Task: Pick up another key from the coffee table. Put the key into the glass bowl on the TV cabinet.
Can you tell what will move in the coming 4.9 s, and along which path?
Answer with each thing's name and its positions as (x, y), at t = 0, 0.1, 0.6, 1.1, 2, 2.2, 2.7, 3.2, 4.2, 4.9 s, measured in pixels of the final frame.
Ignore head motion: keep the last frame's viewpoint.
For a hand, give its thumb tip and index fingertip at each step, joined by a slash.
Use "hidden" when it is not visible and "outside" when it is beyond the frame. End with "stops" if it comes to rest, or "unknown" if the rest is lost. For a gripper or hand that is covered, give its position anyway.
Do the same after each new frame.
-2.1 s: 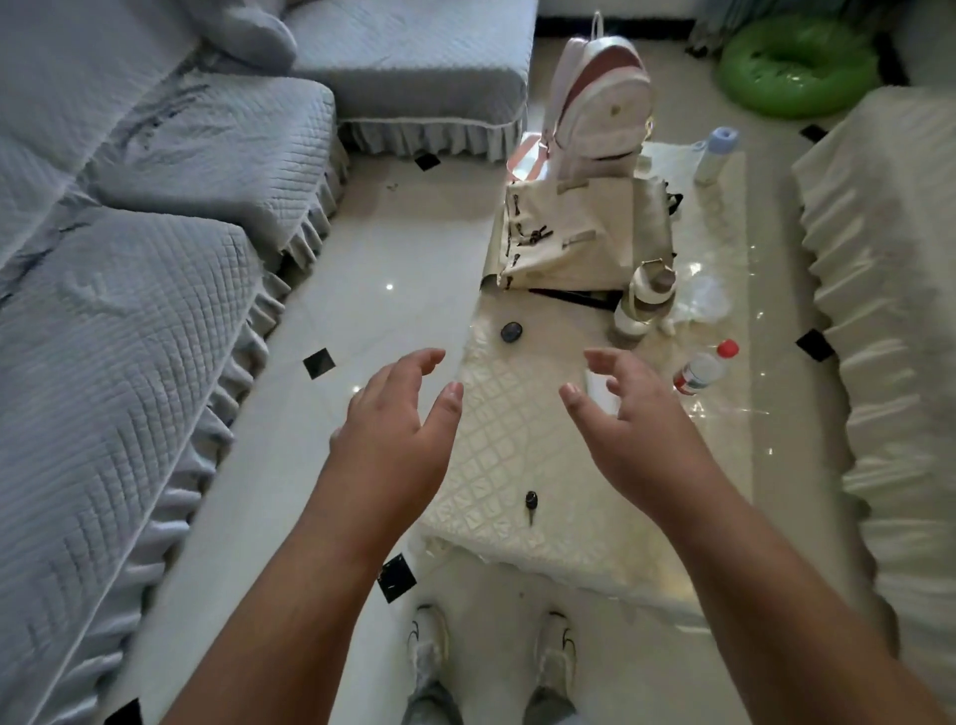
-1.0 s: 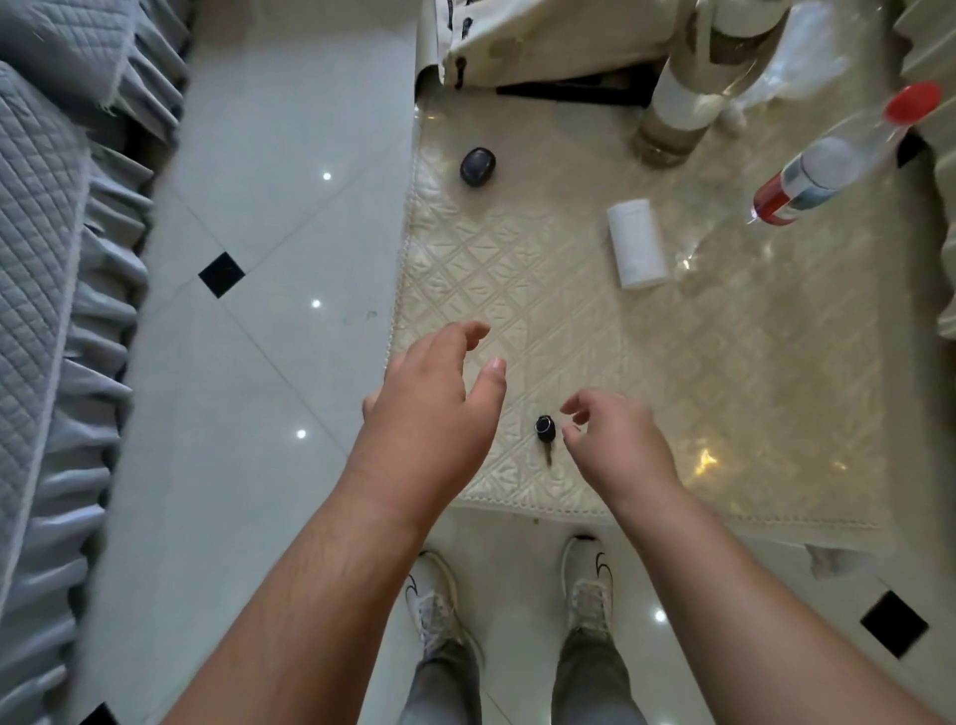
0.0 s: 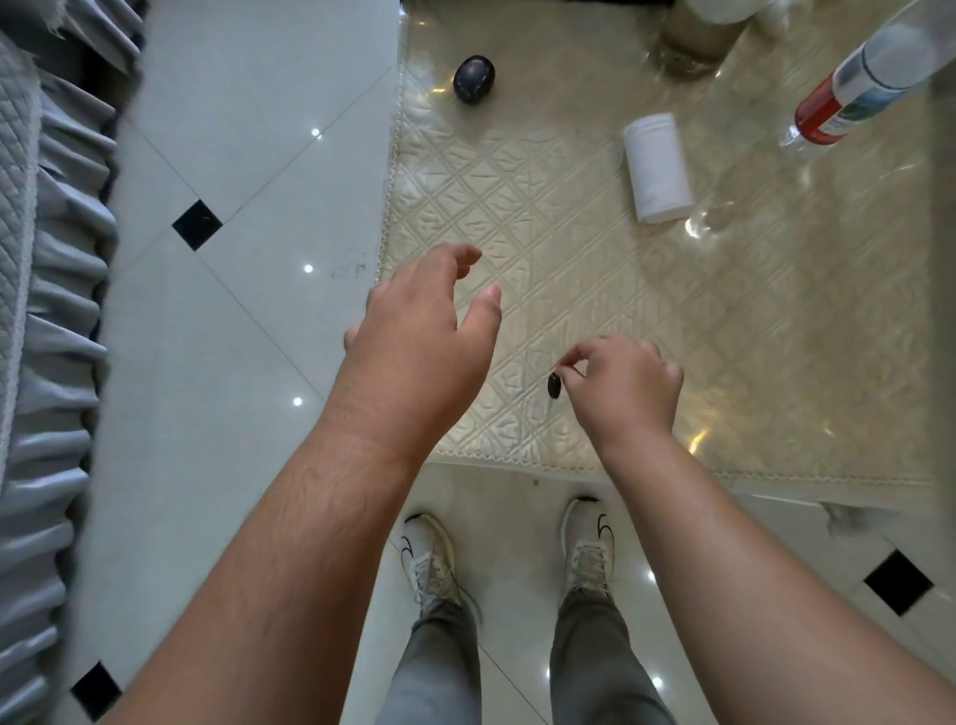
black-headed key: (554, 386) (566, 357) hidden hidden hidden hidden hidden hidden hidden hidden

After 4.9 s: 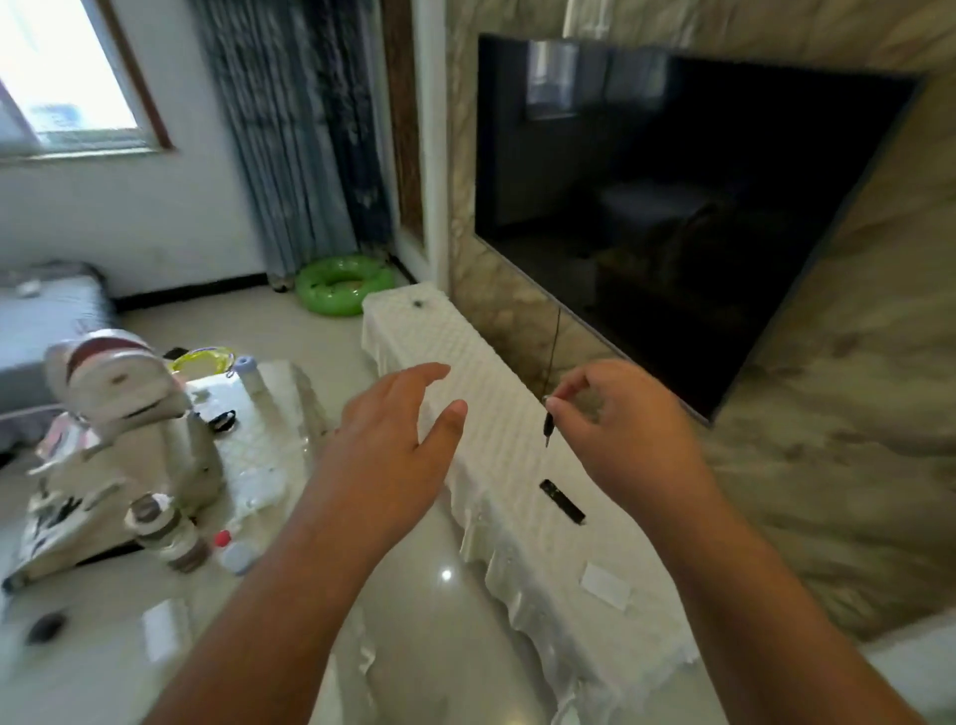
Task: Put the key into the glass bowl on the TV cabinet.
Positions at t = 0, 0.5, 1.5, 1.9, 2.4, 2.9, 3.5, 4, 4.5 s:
black-headed key: (548, 426) (489, 375) (350, 260) (335, 217) (341, 195) (324, 174) (332, 158) (358, 147) (392, 155)
left hand: (458, 400)/(451, 362) (417, 358)/(401, 335) (301, 244)/(293, 237) (305, 205)/(294, 199) (304, 186)/(295, 182) (286, 161)/(282, 159) (302, 145)/(298, 144) (336, 133)/(335, 133) (378, 141)/(385, 142)
right hand: (544, 396)/(551, 399) (481, 352)/(491, 350) (351, 249)/(355, 247) (334, 209)/(338, 208) (339, 186)/(342, 186) (327, 169)/(327, 169) (334, 154)/(335, 154) (361, 143)/(361, 143) (394, 154)/(395, 154)

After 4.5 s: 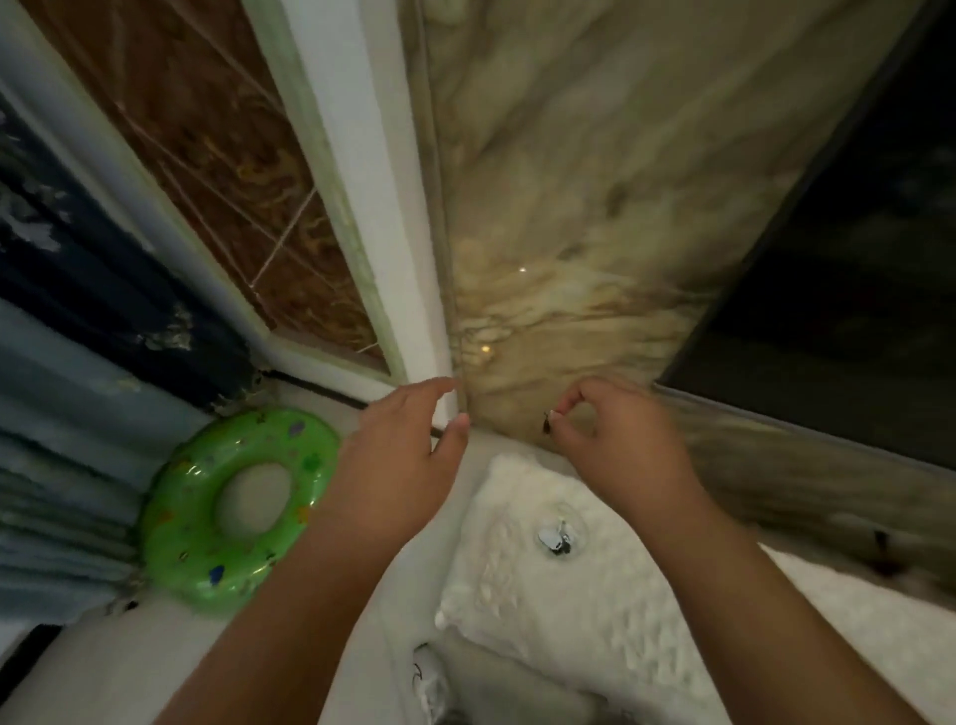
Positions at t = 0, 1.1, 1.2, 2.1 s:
black-headed key: (548, 425) (582, 517) (580, 522) (573, 532)
left hand: (462, 412)/(451, 377) (547, 459)/(546, 442) (552, 464)/(550, 448) (566, 491)/(568, 480)
right hand: (553, 417)/(559, 417) (591, 516)/(589, 516) (588, 522)/(586, 522) (580, 531)/(578, 531)

